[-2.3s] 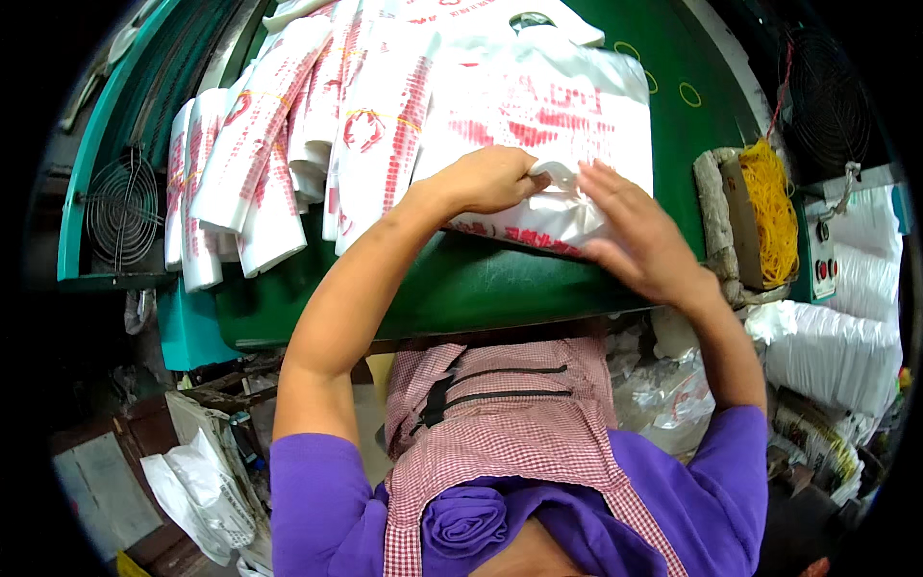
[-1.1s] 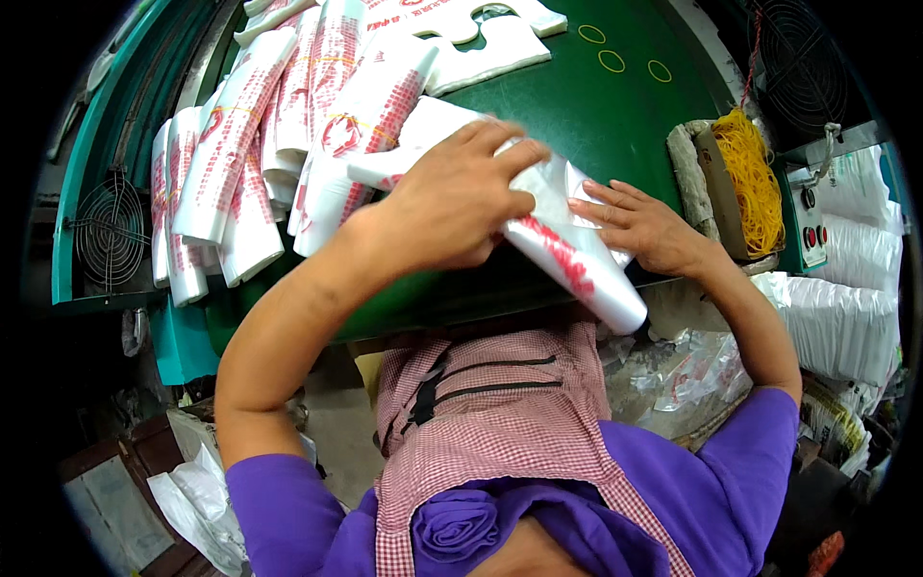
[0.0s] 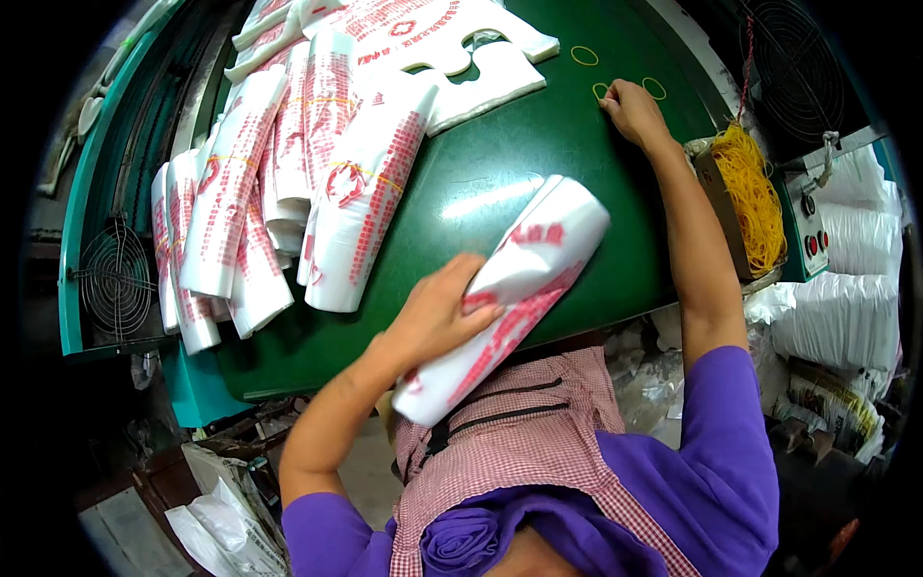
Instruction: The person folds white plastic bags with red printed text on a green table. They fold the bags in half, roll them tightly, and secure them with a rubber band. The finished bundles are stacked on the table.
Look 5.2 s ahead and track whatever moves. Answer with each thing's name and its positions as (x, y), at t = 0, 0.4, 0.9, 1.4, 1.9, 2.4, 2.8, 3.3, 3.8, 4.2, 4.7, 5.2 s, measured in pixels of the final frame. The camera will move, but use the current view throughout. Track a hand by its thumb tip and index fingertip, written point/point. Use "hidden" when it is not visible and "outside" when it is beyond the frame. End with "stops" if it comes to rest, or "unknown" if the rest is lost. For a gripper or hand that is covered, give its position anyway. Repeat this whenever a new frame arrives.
white plastic bag stack with red print: (502, 296) (491, 217) (453, 267) (437, 268) (431, 252) (405, 226) (422, 242) (366, 110) (369, 133) stops
white plastic bag stack with red print: (418, 29) (418, 29) (418, 29) (418, 29) (418, 29) (418, 29) (395, 29) (435, 69) (481, 221) (517, 223) (526, 231) (515, 214)
rolled bundle of printed bags: (368, 190) (368, 190) (368, 190) (368, 190) (368, 190) (368, 190) (377, 154) (322, 110) (315, 134) stops
white plastic handle cutout scrap: (485, 87) (485, 87) (485, 87) (508, 132) (793, 275) (774, 305) hidden hidden hidden hidden hidden hidden
yellow rubber band: (603, 92) (562, 134) (501, 200) (438, 274) (438, 274) (438, 274) (422, 229) hidden hidden hidden hidden hidden
left hand: (503, 310)/(488, 270) (457, 255)/(462, 207) (431, 277)/(413, 225) (417, 264)/(400, 227) (425, 251)/(409, 211) (384, 223)/(373, 176) (395, 234)/(371, 162) (337, 103)/(324, 77) (454, 372)/(465, 317) (419, 315)/(429, 296) (507, 281)/(503, 249) (510, 253)/(507, 235)
right hand: (602, 96)/(611, 94) (537, 215)/(521, 186) (535, 306)/(495, 275) (539, 154)/(533, 140) (791, 293)/(790, 291) (680, 217)/(684, 181) (454, 65)/(450, 58) (508, 108)/(520, 109) (556, 307)/(550, 274) (630, 325)/(617, 287) (557, 271)/(564, 246) (582, 259)/(578, 201)

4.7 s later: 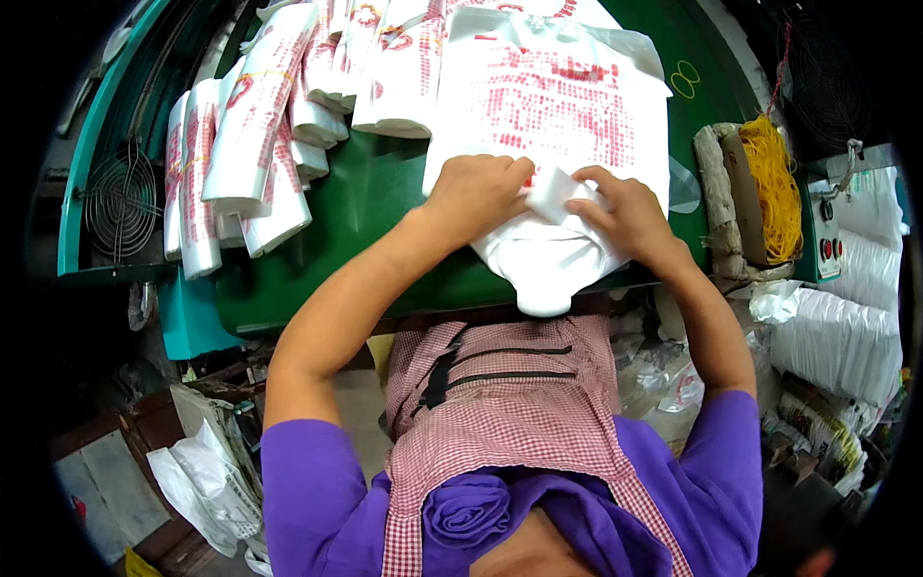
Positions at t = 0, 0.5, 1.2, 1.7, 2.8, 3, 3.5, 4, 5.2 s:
white plastic bag stack with red print: (551, 144) (545, 127) (554, 146) (531, 215) (530, 239) (526, 161) (488, 228) (476, 71) (413, 46)
white plastic bag stack with red print: (555, 9) (555, 9) (555, 9) (555, 9) (555, 9) (555, 9) (555, 9) (555, 9) (535, 161)
yellow rubber band: (682, 85) (682, 85) (682, 85) (682, 85) hidden hidden (500, 121) hidden hidden
left hand: (520, 214)/(520, 182) (527, 186)/(525, 170) (495, 209)/(513, 185) (471, 219)/(501, 201) (513, 247)/(517, 215) (466, 206)/(472, 159) (455, 230)/(466, 172) (438, 120)/(435, 82) (418, 269)/(460, 235)
right hand: (573, 209)/(581, 189) (600, 196)/(601, 141) (669, 180)/(628, 168) (628, 240)/(589, 229) (679, 63)/(681, 67) (582, 83)/(572, 66) (679, 195)/(654, 183) (458, 78)/(468, 48) (597, 271)/(594, 205)

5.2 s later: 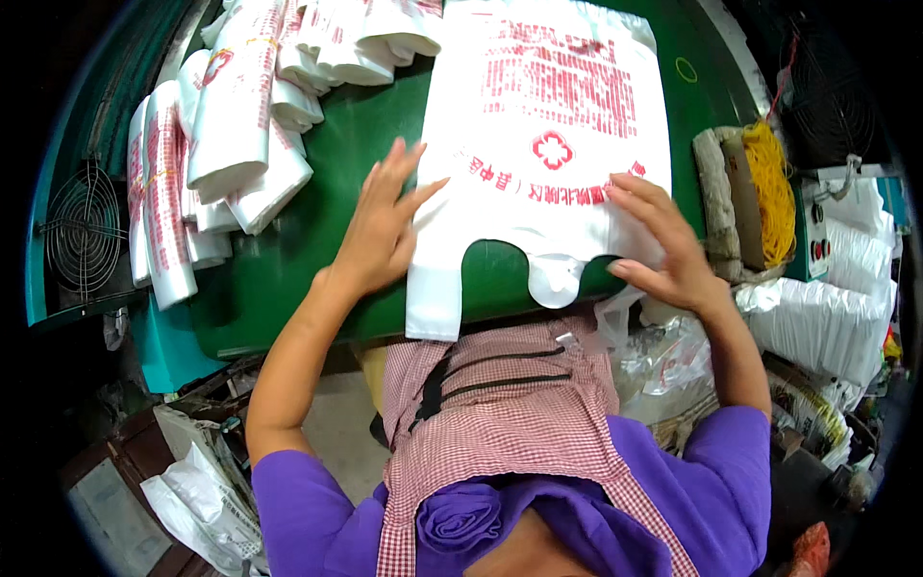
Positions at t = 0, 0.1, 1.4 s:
white plastic bag stack with red print: (548, 144) (549, 145) (530, 92)
left hand: (410, 276)/(457, 235) (415, 312)/(468, 269) (526, 125)/(516, 113)
right hand: (617, 269)/(613, 194) (642, 293)/(630, 232) (571, 201)/(569, 132)

